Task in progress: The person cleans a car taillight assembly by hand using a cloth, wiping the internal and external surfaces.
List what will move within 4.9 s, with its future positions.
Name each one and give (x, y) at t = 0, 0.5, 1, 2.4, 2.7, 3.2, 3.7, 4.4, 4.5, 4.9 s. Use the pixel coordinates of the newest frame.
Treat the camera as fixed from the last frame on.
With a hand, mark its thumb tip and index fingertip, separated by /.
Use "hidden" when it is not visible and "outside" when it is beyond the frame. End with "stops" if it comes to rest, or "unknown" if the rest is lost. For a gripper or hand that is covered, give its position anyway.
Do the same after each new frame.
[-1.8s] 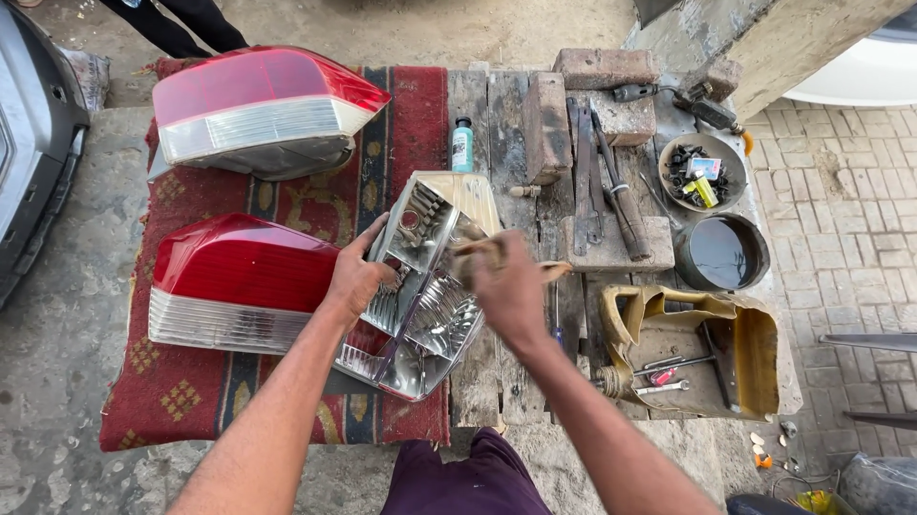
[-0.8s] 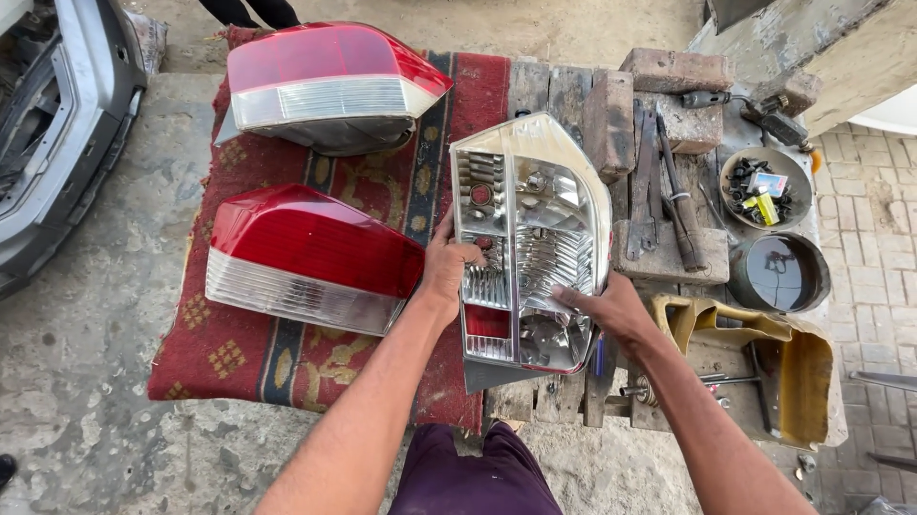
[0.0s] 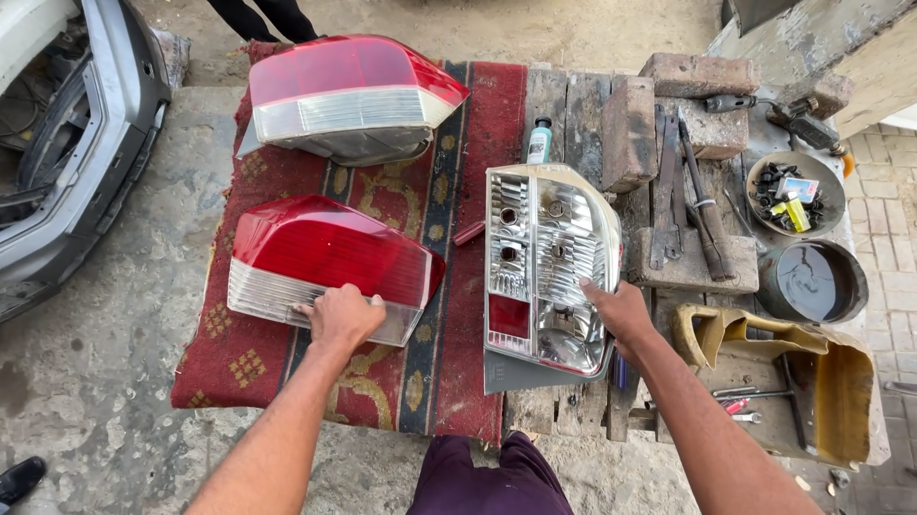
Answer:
chrome taillight reflector housing: (552, 272) (551, 270) (550, 266) (477, 201) (482, 195) (488, 207) (501, 195) (496, 196) (493, 189) (499, 185)
brown cleaning cloth: hidden hidden hidden (621, 244) (632, 255) (566, 111) (544, 144) (562, 161) (573, 184) (574, 194)
left hand: (382, 301)/(361, 310) (408, 300)/(392, 297) (413, 318)/(430, 255) (396, 105)/(393, 126) (394, 95)/(403, 123) (445, 89)/(442, 138) (462, 90)/(461, 138) (451, 84)/(442, 127) (442, 81)/(440, 125) (450, 78)/(445, 121)
right hand: (581, 279)/(617, 286) (587, 279)/(599, 292) (589, 280)/(601, 290) (621, 266)/(625, 231) (649, 255)/(647, 245) (503, 146)/(522, 142) (543, 158)/(543, 127) (571, 154)/(564, 145) (571, 183)/(564, 175) (577, 183)/(578, 180)

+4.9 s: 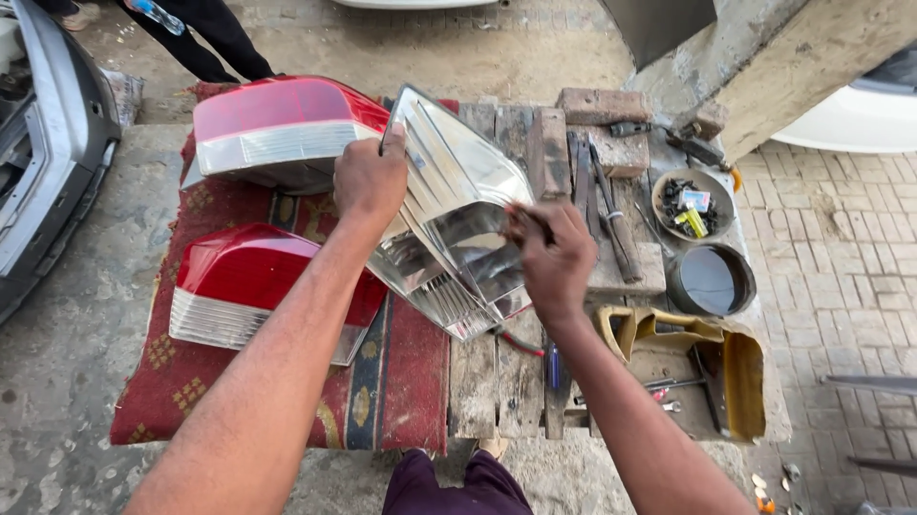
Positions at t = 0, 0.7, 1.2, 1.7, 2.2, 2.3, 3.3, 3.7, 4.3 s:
chrome taillight reflector housing: (451, 217) (437, 221) (428, 199) (435, 196) (436, 202) (436, 201) (441, 205) (430, 196) (450, 244)
brown cleaning cloth: (516, 223) (577, 247) (540, 298) (527, 302) (539, 326) (538, 323) (511, 183) (459, 136) (436, 92)
left hand: (403, 130)/(401, 164) (358, 146)/(368, 190) (352, 109)/(357, 152) (360, 103)/(370, 156) (370, 105)/(379, 155) (374, 109)/(379, 153) (397, 122)/(402, 146) (385, 110)/(405, 145) (418, 128)/(436, 144)
right hand: (518, 214)/(517, 212) (593, 228)/(599, 215) (564, 284)/(561, 291) (528, 319)/(535, 294) (556, 299)/(559, 307) (556, 276)/(558, 280) (553, 144)/(566, 122) (469, 194)/(465, 148) (420, 118)/(432, 96)

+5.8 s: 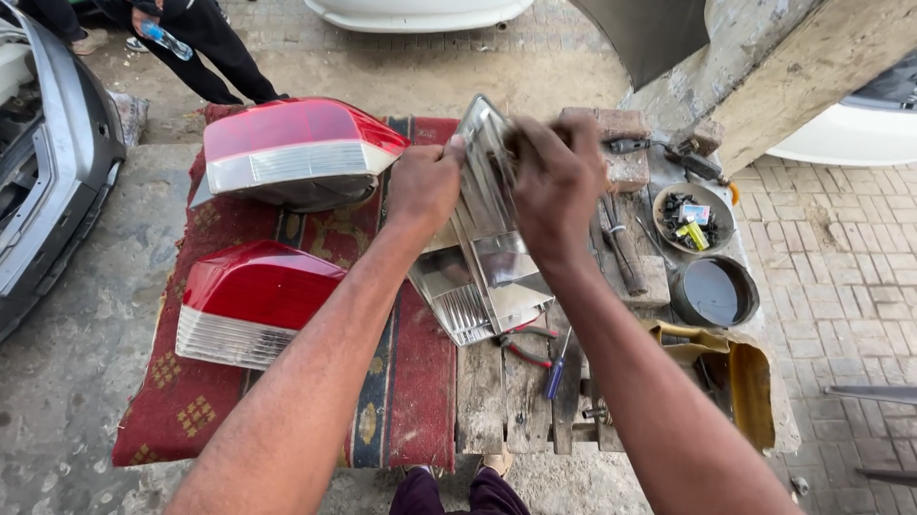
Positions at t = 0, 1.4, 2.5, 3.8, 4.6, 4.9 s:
chrome taillight reflector housing: (483, 236) (438, 228) (424, 226) (455, 220) (447, 242) (451, 242)
brown cleaning cloth: (519, 146) (543, 270) (573, 308) (564, 314) (545, 342) (495, 316)
left hand: (458, 144)/(467, 181) (370, 160)/(384, 185) (294, 214)/(308, 220) (423, 232)/(398, 229) (443, 237)/(410, 225) (443, 241)/(412, 226)
right hand: (521, 133)/(515, 122) (556, 274)/(559, 265) (531, 260)/(552, 243) (571, 255)/(562, 267) (548, 338)/(544, 338) (501, 292)/(504, 290)

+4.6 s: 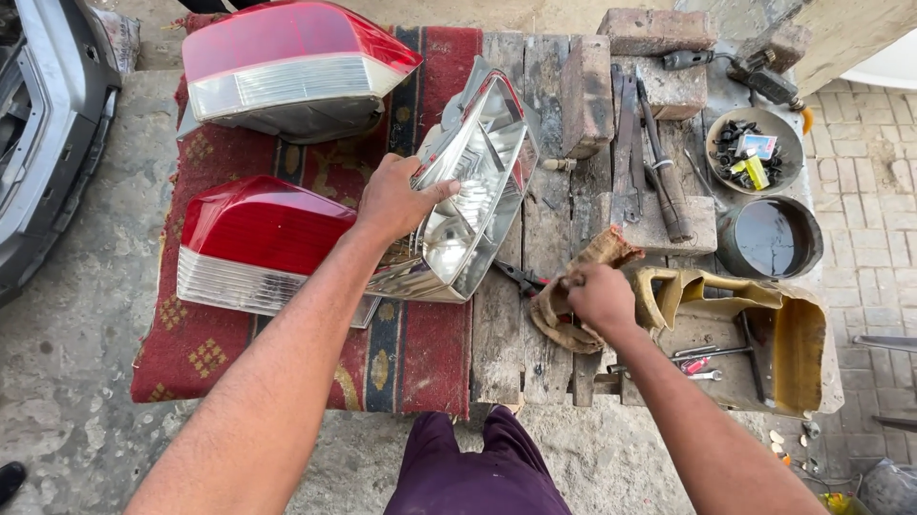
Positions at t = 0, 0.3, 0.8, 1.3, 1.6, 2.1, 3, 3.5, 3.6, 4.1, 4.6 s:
brown cleaning cloth: (570, 298) (518, 274) (469, 235) (454, 273) (465, 250) (456, 260) (462, 249) (466, 241) (465, 241) (472, 253) (483, 276)
left hand: (461, 184)/(423, 168) (461, 189)/(426, 169) (455, 191)/(422, 170) (455, 193)/(428, 181) (455, 194)/(426, 182) (459, 194)/(431, 181) (448, 182)/(420, 180) (452, 190)/(419, 184) (450, 189)/(418, 185) (460, 197)/(429, 191) (464, 191)/(432, 182)
right hand: (573, 293)/(569, 293) (526, 247)/(529, 245) (473, 309)/(424, 262) (464, 269)/(463, 246) (461, 311)/(422, 262) (441, 282)/(415, 253) (446, 307)/(416, 252) (470, 290)/(425, 265) (466, 287)/(431, 272) (461, 283)/(436, 270) (471, 273)/(470, 272)

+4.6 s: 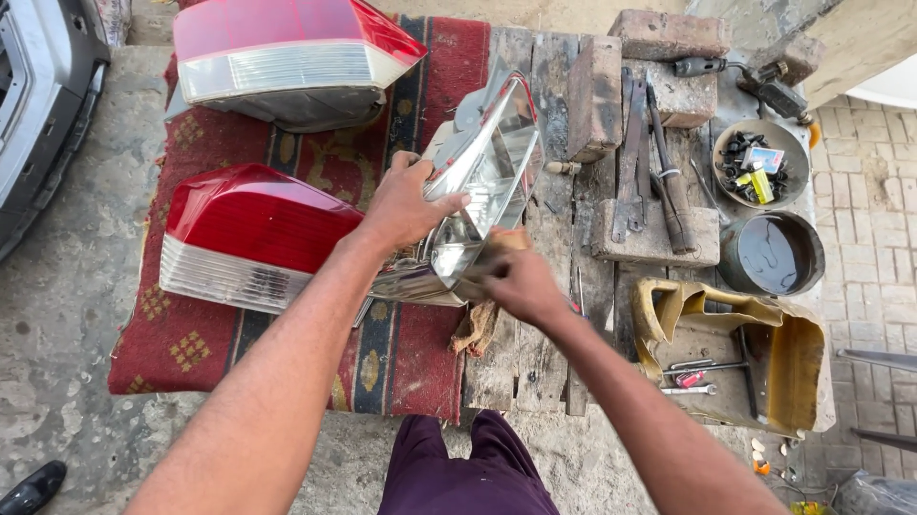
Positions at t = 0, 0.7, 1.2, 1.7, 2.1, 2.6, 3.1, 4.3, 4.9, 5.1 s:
chrome taillight reflector housing: (476, 186) (485, 179) (477, 212) (477, 216) (477, 214) (482, 210) (480, 205) (469, 210) stops
brown cleaning cloth: (484, 286) (573, 244) (576, 245) (532, 260) (533, 258) (557, 224) (564, 192) (522, 250) (508, 202) (508, 275)
left hand: (470, 199)/(436, 187) (468, 171)/(420, 148) (456, 199)/(423, 193) (455, 198)/(430, 198) (444, 193)/(424, 198) (451, 185)/(429, 199) (437, 171)/(418, 190) (437, 165)/(402, 179) stops
right hand: (472, 282)/(471, 281) (602, 242)/(611, 225) (571, 262)/(583, 249) (520, 281)/(517, 283) (528, 283)/(528, 267) (557, 249)/(550, 230) (566, 214)/(561, 197) (533, 269)/(523, 256) (514, 224)/(505, 205) (509, 304)/(502, 282)

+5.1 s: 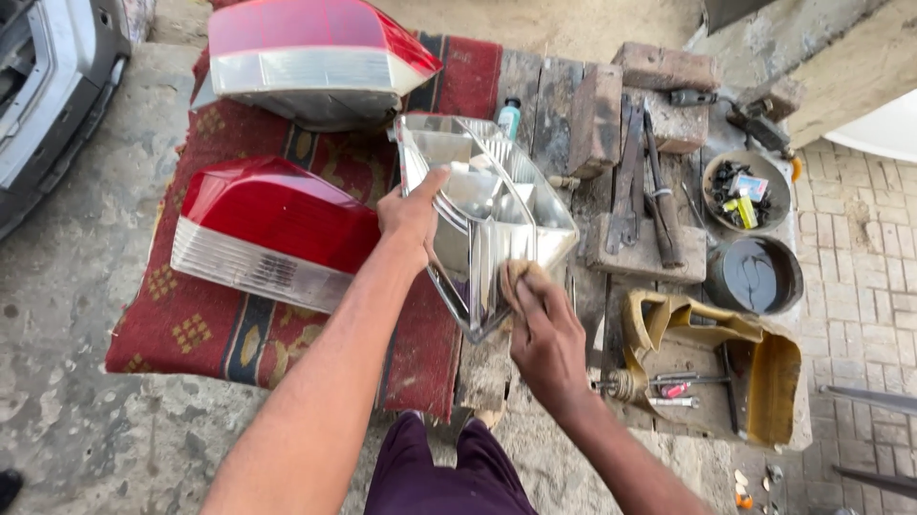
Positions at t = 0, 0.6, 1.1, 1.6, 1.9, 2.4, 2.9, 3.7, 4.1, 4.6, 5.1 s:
brown cleaning cloth: (519, 279) (535, 311) (539, 254) (513, 231) (547, 327) (549, 253) (536, 277) (513, 296) (499, 340) (576, 294) (592, 280)
left hand: (450, 169)/(422, 184) (452, 164)/(419, 182) (458, 166)/(422, 174) (451, 171)/(417, 184) (445, 165)/(425, 182) (443, 172)/(430, 189) (440, 163)/(426, 185) (442, 169)/(422, 185) (434, 164)/(426, 187) (476, 183)/(425, 173) (465, 213)/(410, 200)
right hand: (518, 307)/(512, 285) (548, 278)/(542, 273) (536, 267)/(528, 252) (516, 252)/(509, 237) (565, 309)/(571, 303) (569, 261)/(556, 250) (548, 269)/(532, 271) (512, 294)/(504, 306) (499, 370)/(469, 366) (610, 295)/(601, 284) (618, 272)/(615, 251)

